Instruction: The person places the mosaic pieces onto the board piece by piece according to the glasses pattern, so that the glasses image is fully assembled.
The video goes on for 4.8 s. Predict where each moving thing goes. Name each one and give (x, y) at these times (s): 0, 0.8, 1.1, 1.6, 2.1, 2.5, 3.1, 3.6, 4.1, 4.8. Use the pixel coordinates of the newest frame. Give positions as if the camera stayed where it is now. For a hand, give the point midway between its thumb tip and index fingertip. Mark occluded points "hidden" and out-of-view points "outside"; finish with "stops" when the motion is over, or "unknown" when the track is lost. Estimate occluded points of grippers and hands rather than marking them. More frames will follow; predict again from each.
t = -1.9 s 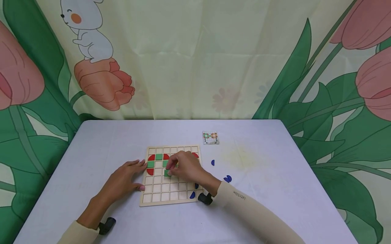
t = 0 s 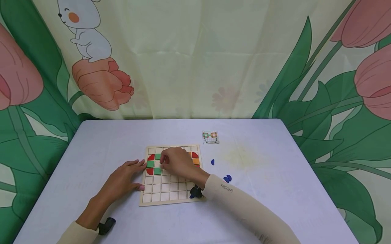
red quarter-circle tile: hidden (223, 184) (223, 184) (223, 184) (221, 183) (219, 186) (200, 179) (181, 175) (169, 171) (166, 171)
right hand: (163, 166) (193, 163) (204, 166) (218, 176) (224, 186) (220, 187) (202, 181) (184, 175) (171, 171) (167, 170)

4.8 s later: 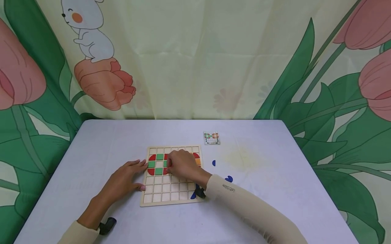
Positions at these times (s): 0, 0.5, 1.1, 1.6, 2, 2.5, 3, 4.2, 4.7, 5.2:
blue semicircle tile: (214, 163) (214, 163) (214, 163) (214, 163) (214, 163) (213, 162) (211, 163) (171, 173) (158, 177) (152, 179)
right hand: (169, 170) (167, 169) (175, 165) (198, 160) (213, 159) (215, 161) (212, 164) (172, 175) (159, 178) (153, 179)

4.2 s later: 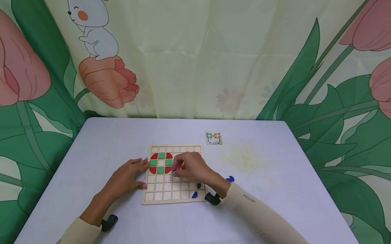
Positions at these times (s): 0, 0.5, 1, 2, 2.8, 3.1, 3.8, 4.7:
blue semicircle tile: (173, 172) (160, 176) (153, 178) stops
right hand: (174, 175) (161, 178) (155, 179) (153, 180) (170, 175) (185, 173) (221, 174) (233, 180)

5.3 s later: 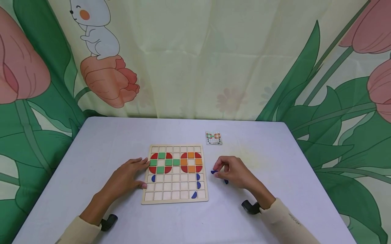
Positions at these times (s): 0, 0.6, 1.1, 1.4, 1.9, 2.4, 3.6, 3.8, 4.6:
blue semicircle tile: (214, 172) (192, 170) (175, 176) (165, 181) (157, 186) (151, 187) stops
right hand: (215, 174) (192, 174) (174, 180) (166, 184) (157, 187) (151, 188) (161, 182) (169, 180) (208, 177)

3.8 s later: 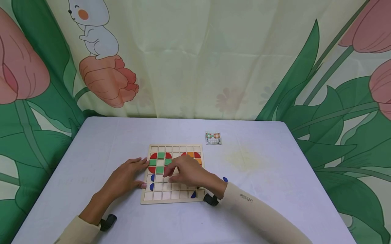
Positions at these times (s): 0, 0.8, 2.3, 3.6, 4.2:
blue semicircle tile: (225, 180) hidden (217, 185) (171, 192) hidden
right hand: (168, 180) (207, 177) (219, 186) (171, 194) unknown

